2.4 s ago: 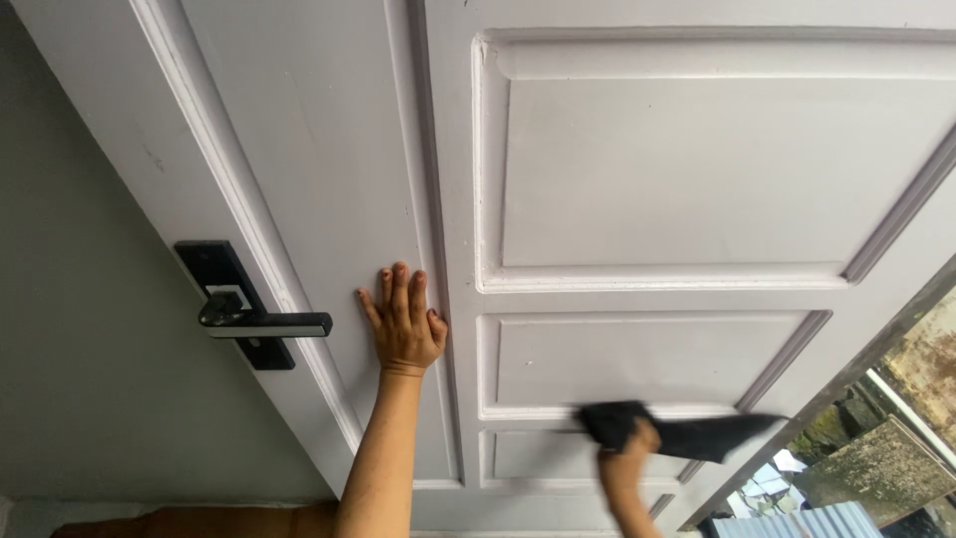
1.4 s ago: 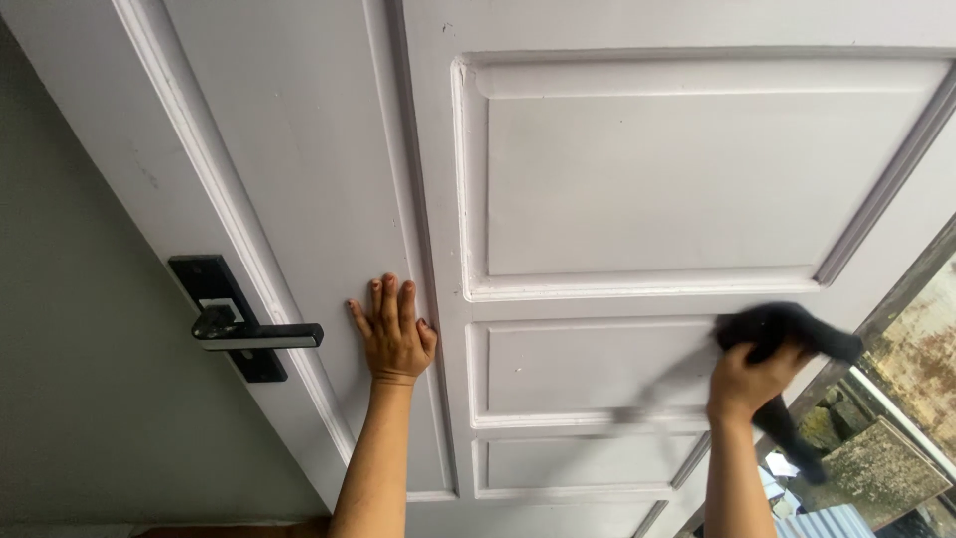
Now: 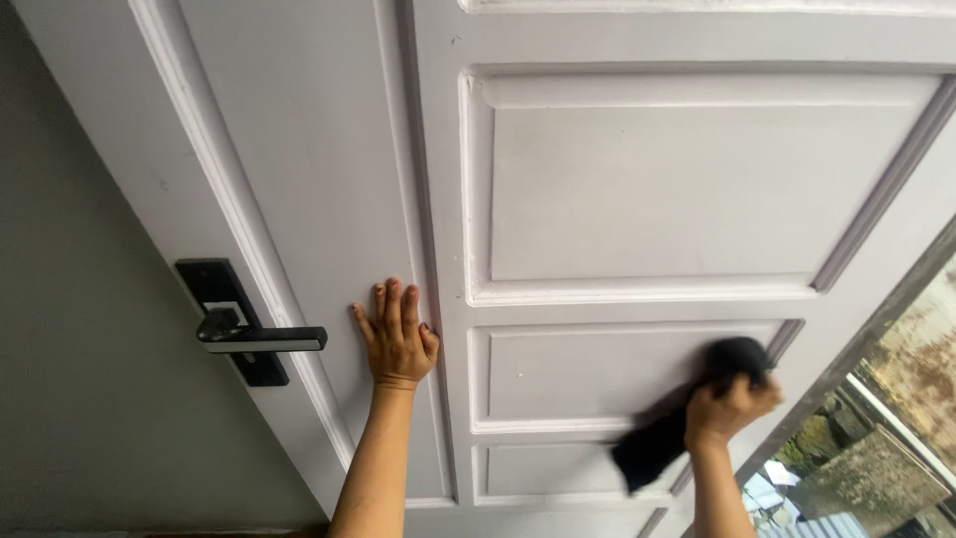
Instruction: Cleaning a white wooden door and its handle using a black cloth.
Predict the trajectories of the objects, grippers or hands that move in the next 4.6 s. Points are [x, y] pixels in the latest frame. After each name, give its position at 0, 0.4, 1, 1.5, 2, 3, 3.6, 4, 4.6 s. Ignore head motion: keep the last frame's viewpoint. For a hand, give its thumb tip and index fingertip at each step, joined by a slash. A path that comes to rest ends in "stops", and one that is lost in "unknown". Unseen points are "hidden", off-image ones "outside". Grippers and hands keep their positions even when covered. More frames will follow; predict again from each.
black cloth: [699, 400] [556, 410] [808, 339] [500, 326] [759, 324] [718, 420] [691, 443] [465, 472] [695, 447]
right hand: [706, 377]/[722, 370] [529, 402]/[525, 388] [779, 317]/[799, 317] [475, 334]/[490, 303] [758, 308]/[775, 290] [749, 411]/[775, 386] [683, 427]/[703, 428] [481, 457]/[485, 433] [666, 449]/[694, 429]

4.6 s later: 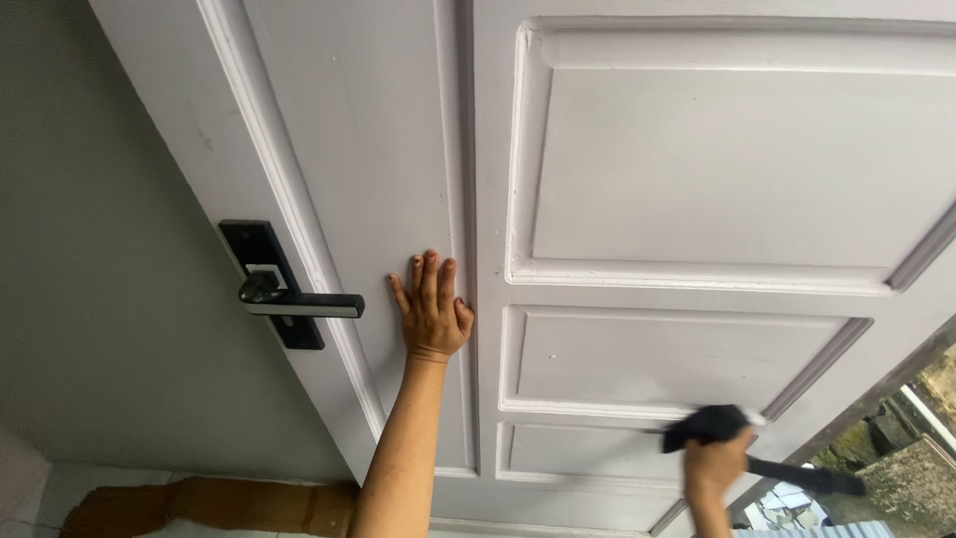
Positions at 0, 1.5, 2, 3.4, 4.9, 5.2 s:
black cloth: [727, 436] [525, 369] [612, 356] [688, 314] [484, 240] [469, 208]
left hand: [455, 297]/[446, 259] [454, 296]/[443, 257] [458, 294]/[448, 255] [456, 295]/[446, 256] [467, 311]/[450, 275] [528, 408]/[518, 348]
right hand: [696, 436]/[728, 418] [536, 369]/[545, 345] [606, 371]/[607, 362] [637, 333]/[651, 312] [418, 263]/[430, 248] [396, 228]/[405, 220]

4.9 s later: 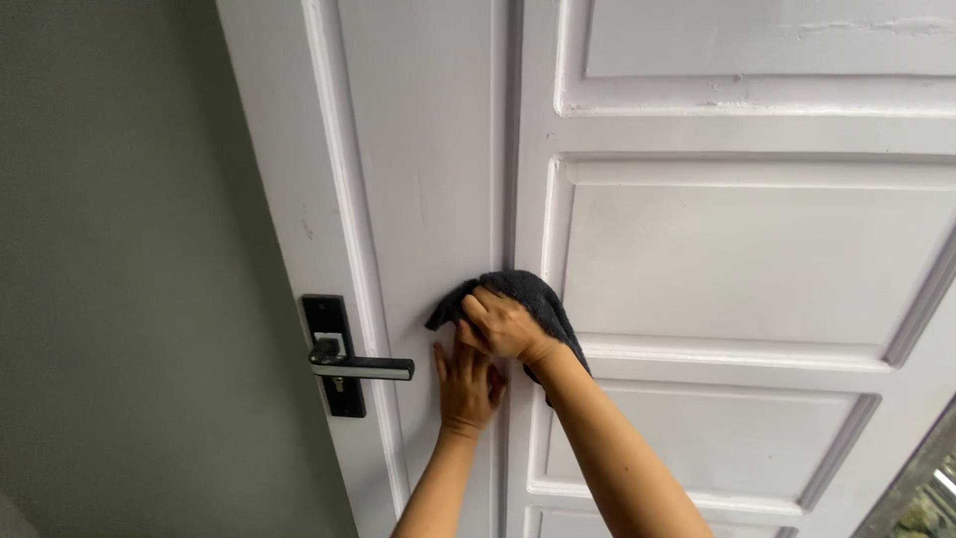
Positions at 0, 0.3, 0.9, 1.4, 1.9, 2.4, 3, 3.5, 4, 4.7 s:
black cloth: [515, 303] [505, 277] [540, 335] [539, 251] [589, 373] [845, 387] [587, 249] [572, 360] [583, 237] [919, 274]
left hand: [497, 369]/[483, 334] [558, 450]/[549, 395] [543, 387]/[548, 342] [494, 289]/[472, 248] [488, 293]/[477, 252] stops
right hand: [459, 322]/[469, 309] [443, 291]/[451, 285] [507, 366]/[500, 341] [539, 227]/[540, 186] [600, 375]/[596, 349] [780, 355]/[795, 348] [573, 245]/[592, 202] [580, 371]/[574, 344] [579, 227]/[573, 196] [902, 274]/[924, 255]

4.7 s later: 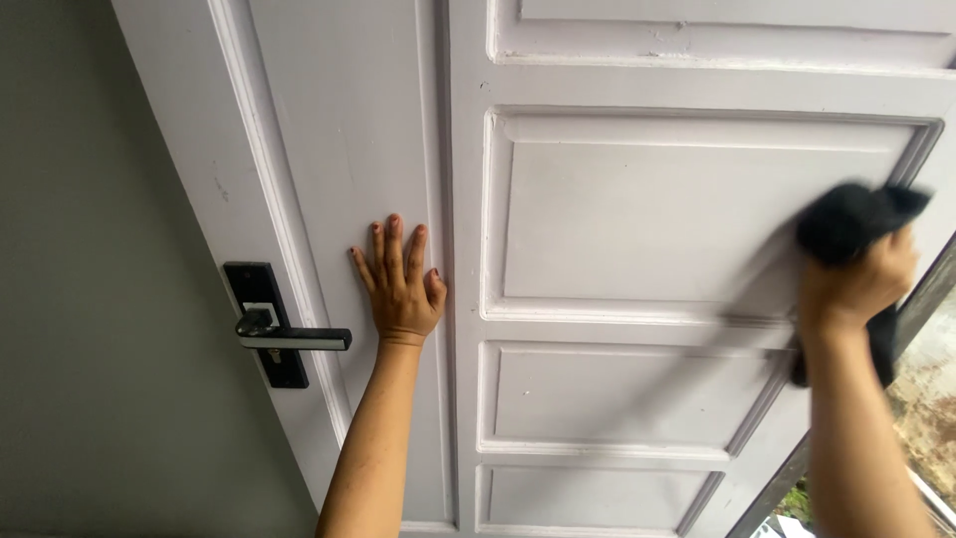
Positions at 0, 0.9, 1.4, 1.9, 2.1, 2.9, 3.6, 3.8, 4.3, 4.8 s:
black cloth: [848, 247] [602, 358] [477, 363] [430, 285] [425, 309] [452, 300] [438, 295] [434, 309] [441, 361] [463, 437]
left hand: [430, 267]/[420, 226] [429, 267]/[418, 225] [427, 267]/[413, 227] [433, 265]/[408, 238] [428, 267]/[405, 236] [430, 316]/[412, 293] [459, 359]/[455, 335] [450, 352]/[447, 338] [388, 350]/[433, 322] [466, 396]/[455, 391]
right hand: [833, 246]/[854, 228] [572, 343]/[579, 323] [487, 331]/[469, 300] [407, 257]/[417, 204] [406, 265]/[420, 208] [436, 265]/[435, 220] [452, 251]/[438, 213] [464, 242]/[443, 207] [473, 228]/[456, 195] [472, 222]/[456, 191]

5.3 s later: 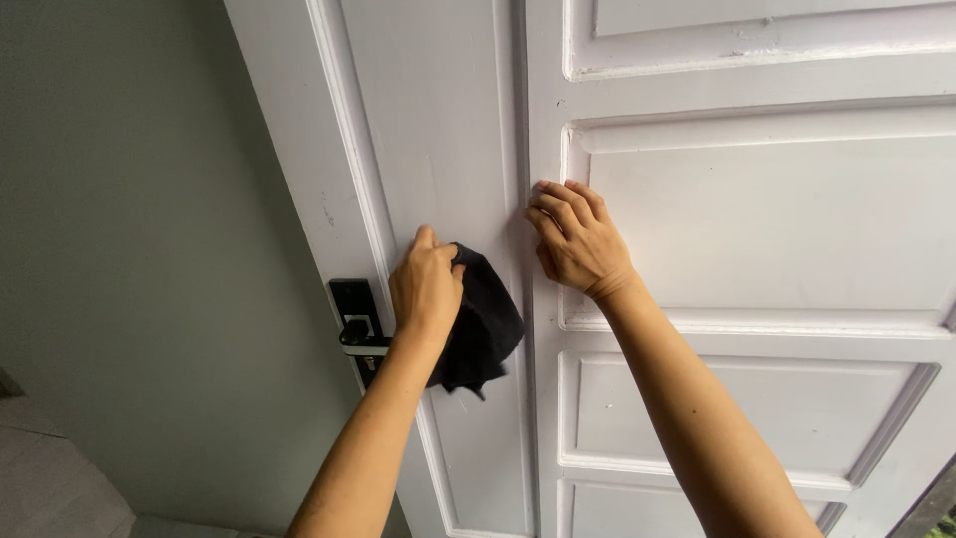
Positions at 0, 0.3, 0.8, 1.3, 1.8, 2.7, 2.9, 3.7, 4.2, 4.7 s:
black cloth: [478, 321] [482, 311] [453, 312] [508, 261] [520, 460] [549, 435] [558, 383] [589, 403] [601, 472] [557, 437]
left hand: [464, 272]/[459, 257] [497, 296]/[469, 282] [500, 310]/[477, 292] [516, 255]/[506, 235] [530, 467]/[530, 451] [559, 448]/[558, 433] [581, 397]/[573, 381] [588, 400]/[581, 379] [619, 476]/[620, 466] [588, 445]/[590, 439]
right hand: [545, 236]/[530, 207] [544, 237]/[529, 208] [557, 225]/[548, 187] [566, 214]/[561, 174] [566, 215]/[558, 179] [570, 214]/[559, 182] stops

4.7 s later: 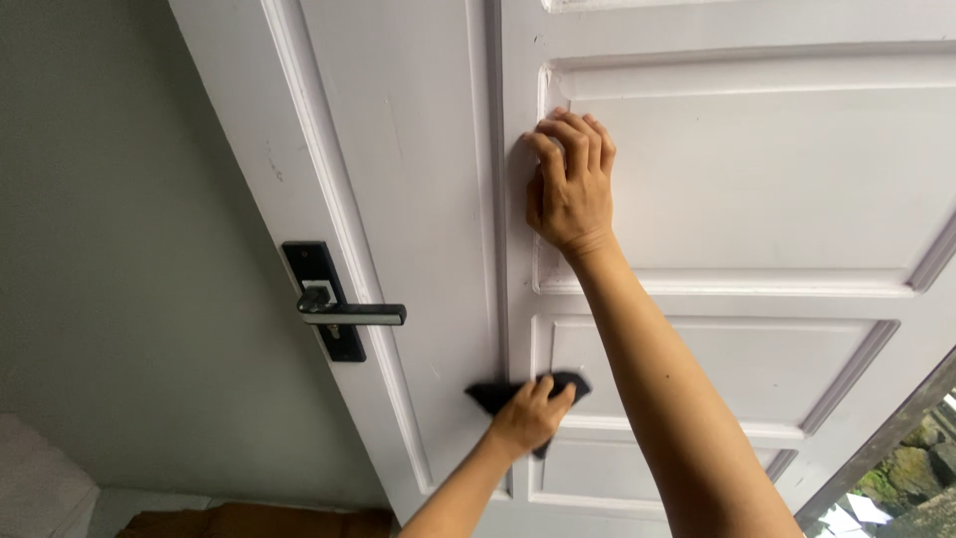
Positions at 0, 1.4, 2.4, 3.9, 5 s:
black cloth: [530, 398] [585, 480] [576, 490] [534, 451] [488, 275]
left hand: [561, 403]/[563, 397] [641, 442]/[627, 440] [575, 458]/[555, 438] [550, 444]/[522, 427] [506, 299]/[483, 269]

